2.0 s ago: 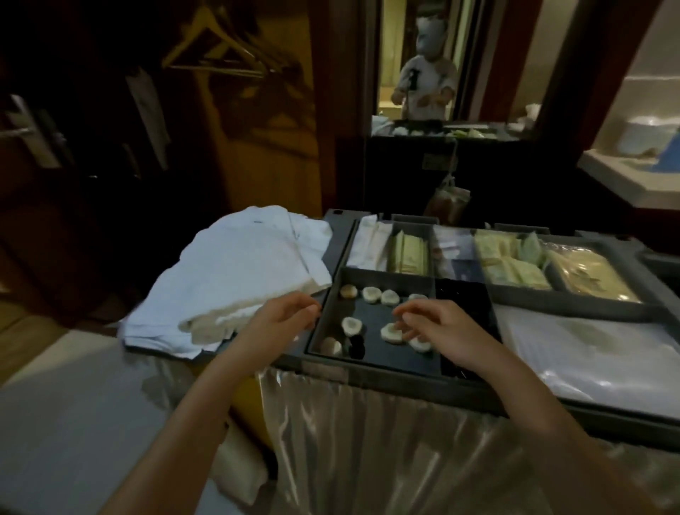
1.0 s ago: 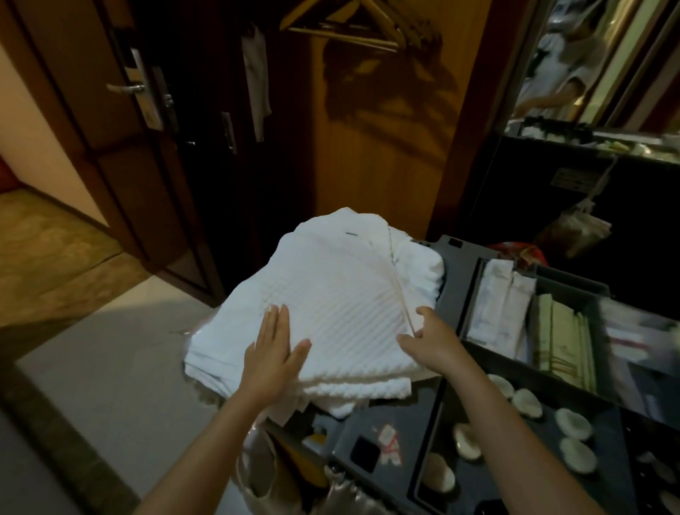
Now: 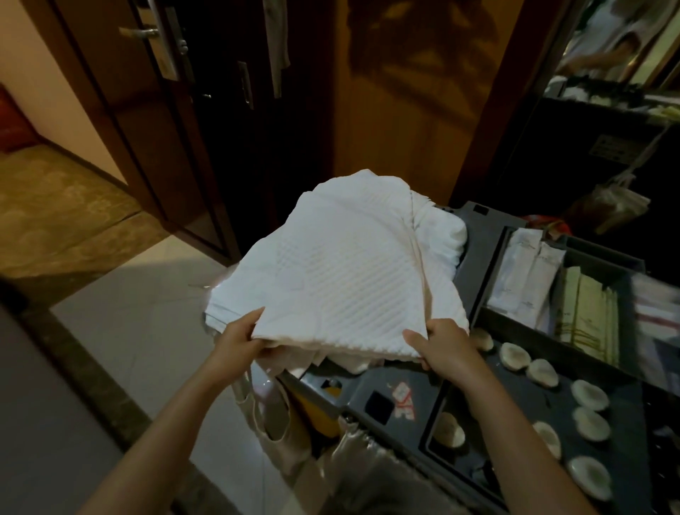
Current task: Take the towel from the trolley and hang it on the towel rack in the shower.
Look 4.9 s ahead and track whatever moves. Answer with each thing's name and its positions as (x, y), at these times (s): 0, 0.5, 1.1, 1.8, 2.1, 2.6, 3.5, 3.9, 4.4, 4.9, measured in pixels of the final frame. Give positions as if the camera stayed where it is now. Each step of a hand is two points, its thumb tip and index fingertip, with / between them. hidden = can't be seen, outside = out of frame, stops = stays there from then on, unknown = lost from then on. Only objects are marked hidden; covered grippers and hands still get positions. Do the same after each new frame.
white quilted towel: (345, 276) (343, 273) (336, 281) (356, 264) (373, 174) (394, 140) (379, 136) (345, 114) (203, 386) hidden
left hand: (275, 337)/(283, 309) (287, 288)/(275, 299) (283, 276)/(282, 280) (332, 182)/(331, 199) (349, 113)/(345, 138) (386, 122)/(384, 132) (301, 137)/(326, 140) (223, 96)/(276, 109) unknown
right hand: (402, 328)/(411, 347) (400, 286)/(418, 261) (379, 290)/(381, 258) (413, 275)/(405, 268) (453, 148)/(434, 143) (421, 133)/(381, 170) (453, 124)/(430, 126) (498, 85)/(420, 107) (465, 277)/(320, 247) unknown

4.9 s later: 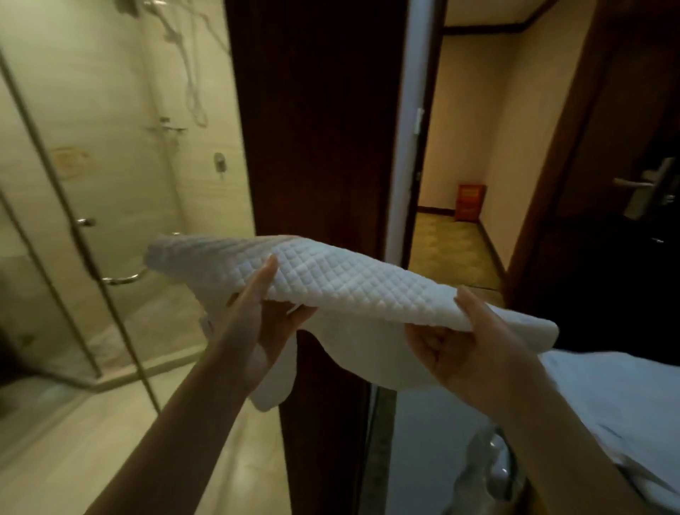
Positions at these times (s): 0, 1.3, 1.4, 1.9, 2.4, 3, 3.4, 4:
white quilted towel: (345, 289) (185, 205) (196, 202) (224, 182) (247, 170) (282, 141) (291, 118) (299, 81)
left hand: (280, 259)/(292, 248) (154, 190)/(166, 195) (169, 184)/(178, 191) (211, 166)/(219, 172) (235, 160)/(241, 162) (269, 132)/(274, 133) (276, 110)/(280, 110) (286, 78)/(288, 72)
right hand: (450, 286)/(422, 284) (230, 207)/(223, 209) (237, 204)/(230, 206) (248, 191)/(242, 197) (263, 172)/(264, 177) (290, 140)/(298, 143) (297, 116)/(307, 120) (303, 79)/(314, 73)

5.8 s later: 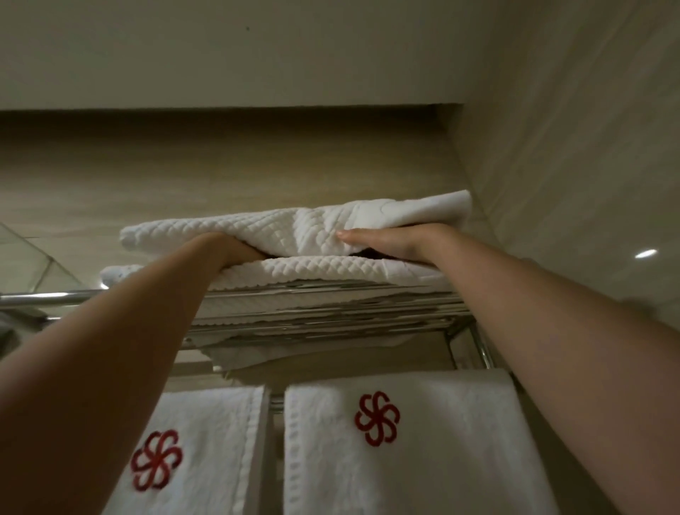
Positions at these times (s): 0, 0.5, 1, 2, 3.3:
white quilted towel: (303, 228) (290, 225) (302, 224) (283, 246) (310, 255)
right hand: (340, 234)/(370, 234) (331, 236)/(362, 229) (339, 215)/(365, 238) (389, 227)/(389, 219) (440, 285)/(454, 251)

